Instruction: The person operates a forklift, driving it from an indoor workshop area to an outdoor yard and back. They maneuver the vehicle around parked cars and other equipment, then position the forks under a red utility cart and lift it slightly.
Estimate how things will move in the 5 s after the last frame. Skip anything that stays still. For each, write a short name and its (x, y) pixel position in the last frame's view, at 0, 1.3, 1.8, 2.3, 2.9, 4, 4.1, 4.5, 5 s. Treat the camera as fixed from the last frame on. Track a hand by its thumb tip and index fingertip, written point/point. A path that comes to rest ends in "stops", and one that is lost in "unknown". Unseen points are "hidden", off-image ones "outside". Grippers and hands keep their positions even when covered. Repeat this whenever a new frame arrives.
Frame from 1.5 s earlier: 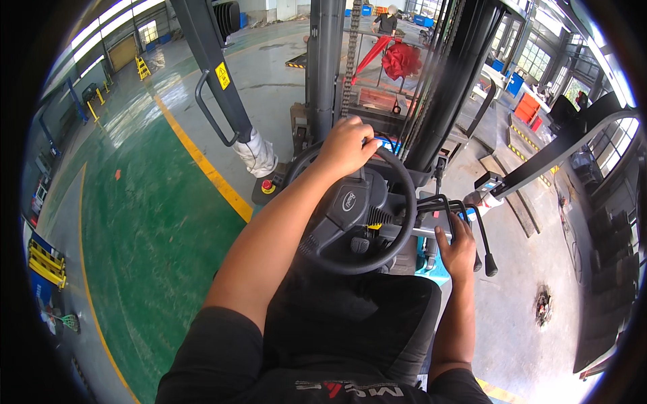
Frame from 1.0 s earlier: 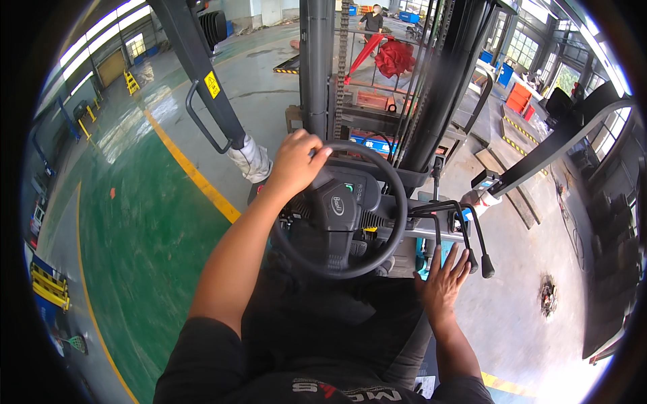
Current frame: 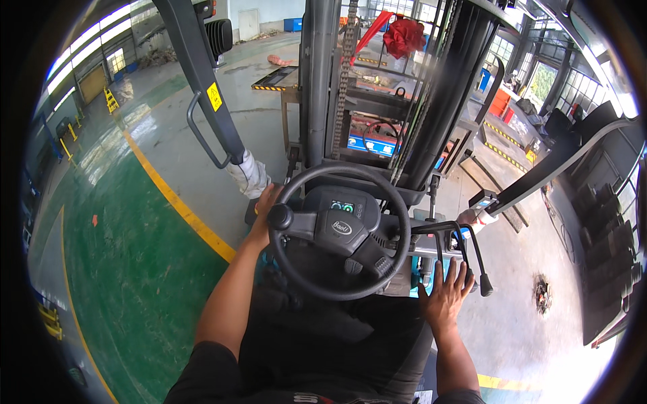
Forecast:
black steering wheel: (341, 230) (343, 232) (339, 230) (336, 231) (340, 228) (365, 220) (365, 221) (358, 220) (361, 225)
black hydraulic control lever: (440, 250) (446, 247) (438, 244) (438, 244) (439, 249) (456, 243) stops
left hand: (282, 205)/(280, 188) (358, 280)/(350, 279) (356, 277)/(350, 275) (325, 256)/(317, 260) (379, 165)/(373, 168) (368, 261)/(356, 274) (347, 232)/(335, 246) (414, 173)/(402, 172) (343, 250)/(328, 260)
right hand: (422, 286)/(440, 263) (423, 286)/(438, 270) (414, 287)/(430, 268) (414, 284)/(430, 267) (419, 292)/(432, 280) (439, 279)/(451, 269) (441, 275)/(453, 266) (441, 266)/(452, 261) (439, 269)/(451, 263)

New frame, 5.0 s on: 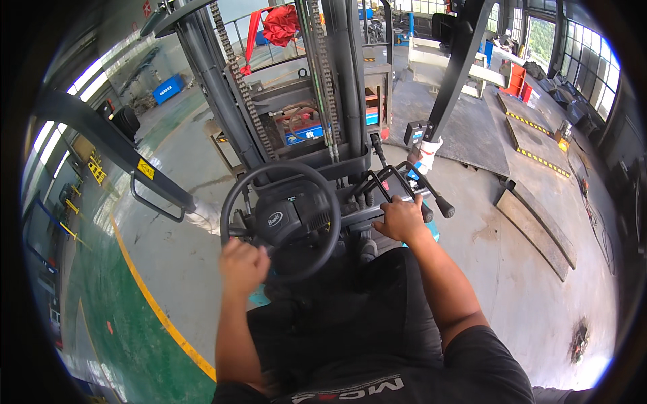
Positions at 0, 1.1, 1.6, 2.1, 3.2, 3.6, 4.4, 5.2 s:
black hydraulic control lever: (383, 189) (377, 180) (370, 170) (369, 169) (385, 193) (385, 193) (385, 193) (375, 174)
black hydraulic control lever: (408, 189) (408, 189) (408, 189) (408, 189) (408, 189) (408, 189) (396, 183) (407, 215)
left hand: (264, 248)/(255, 261) (235, 204)/(230, 214) (229, 209)/(224, 221) (231, 202)/(225, 214) (224, 233)/(230, 230) (234, 210)/(229, 199) unknown
right hand: (375, 225)/(388, 213) (374, 191)/(379, 189) (365, 174)/(369, 174) (358, 172)/(362, 172) (398, 199)/(406, 188) (391, 198)/(404, 171) (375, 220)/(387, 191) (366, 184)/(380, 160)

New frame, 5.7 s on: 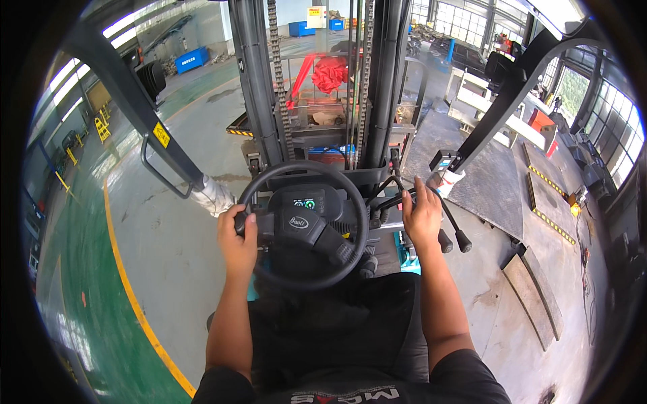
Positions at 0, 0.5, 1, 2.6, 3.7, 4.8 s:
black hydraulic control lever: (401, 187) (402, 181) (411, 208) (409, 212) (415, 220) (411, 214)
black hydraulic control lever: (443, 238) (443, 238) (443, 238) (443, 238) (443, 238) (421, 208)
left hand: (252, 215)/(242, 206) (249, 209)/(241, 200) (248, 207)/(240, 198) (248, 213)/(237, 202) (239, 217)/(228, 206) (241, 209)/(232, 198)
right hand: (408, 195)/(419, 180) (406, 186)/(415, 175) (410, 231)/(414, 220) (409, 239)/(410, 226) (409, 261)/(420, 244) (418, 230)/(426, 216)

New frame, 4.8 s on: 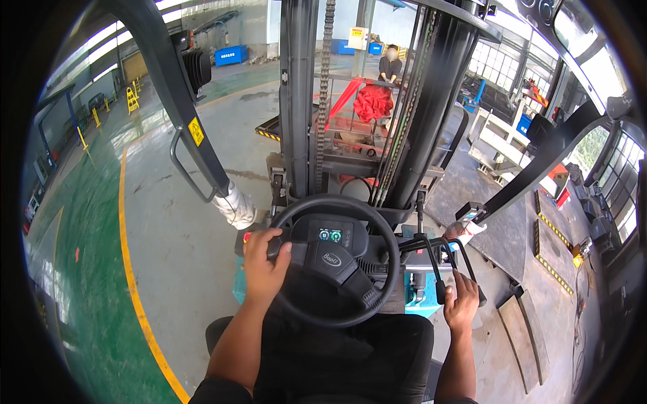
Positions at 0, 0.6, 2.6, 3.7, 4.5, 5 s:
black steering wheel: (334, 261) (332, 263) (386, 262) (324, 260) (365, 267) (347, 274)
black hydraulic control lever: (434, 263) (433, 270) (476, 262) (458, 253) (461, 257) (454, 271)
black hydraulic control lever: (452, 263) (451, 265) (468, 275) stops
left hand: (284, 245)/(276, 232) (287, 251)/(277, 236) (403, 306)/(393, 310) (264, 246)/(264, 233) (334, 251)/(327, 258) (381, 207)/(364, 209)
right hand: (450, 285)/(457, 272) (448, 291)/(455, 277) (458, 278)/(462, 275) (457, 258)/(460, 256) (453, 280)/(460, 267) (445, 296)/(450, 291)

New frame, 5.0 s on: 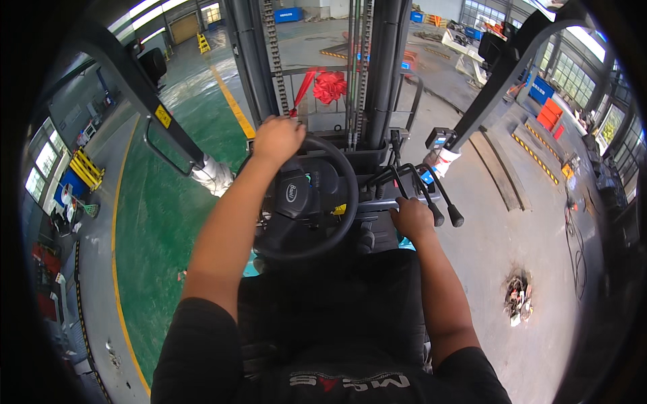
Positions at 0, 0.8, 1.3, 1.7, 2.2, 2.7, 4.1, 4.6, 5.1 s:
black steering wheel: (298, 197) (285, 198) (301, 196) (348, 188) (452, 137) (437, 124) (468, 112) (472, 110) (459, 122)
black hydraulic control lever: (400, 186) (392, 188) (401, 181) (433, 168) (450, 130) (436, 116) (432, 112) (438, 116) (443, 119)
left hand: (305, 132)/(294, 136) (252, 189)/(245, 195) (371, 183)/(363, 185) (379, 122)/(370, 124) (456, 152)/(456, 154) (401, 102)/(394, 106) (445, 119)/(445, 121) (451, 141)/(451, 141) (452, 135)/(452, 137)
right hand: (394, 210)/(401, 207) (383, 214)/(395, 215) (400, 205)/(407, 206) (431, 188)/(438, 190) (452, 142)/(454, 144) (443, 124)/(440, 126) (437, 122)/(434, 123) (441, 121)/(440, 122) (442, 147)/(440, 137)

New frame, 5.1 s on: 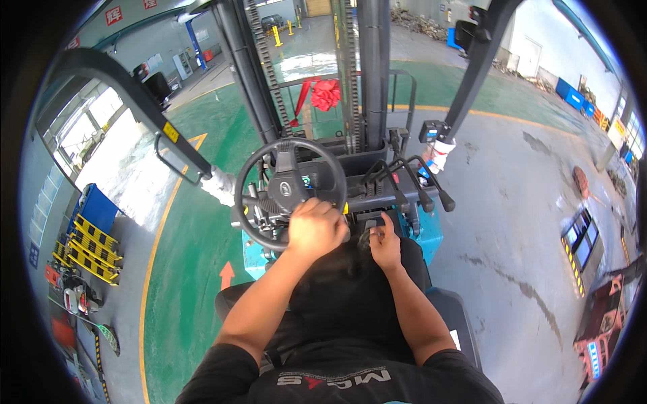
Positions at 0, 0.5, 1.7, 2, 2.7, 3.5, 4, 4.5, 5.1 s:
black steering wheel: (289, 193) (289, 196) (302, 183) (296, 191) stops
black hydraulic control lever: (392, 183) (392, 183) (393, 165) (393, 155) (383, 151) (388, 160) (396, 180) (398, 185) (398, 185)
black hydraulic control lever: (414, 182) (414, 182) (414, 182) (414, 182) (414, 182) (414, 182) (399, 173) (401, 156) (404, 172)
left hand: (340, 218)/(332, 221) (317, 138)/(311, 138) (263, 230)/(256, 220) (282, 251)/(281, 245) (294, 273)/(294, 273) (302, 282)/(303, 280) (292, 269)/(294, 270) (230, 204)/(245, 201) (234, 228)/(248, 221)
right hand: (373, 233)/(383, 215) (359, 262)/(358, 254) (389, 179)/(396, 173) (386, 162)/(393, 166) (381, 154)/(387, 160) (395, 165)/(400, 169) (400, 186)/(405, 181) (431, 158)/(429, 159) (436, 185)/(433, 184)

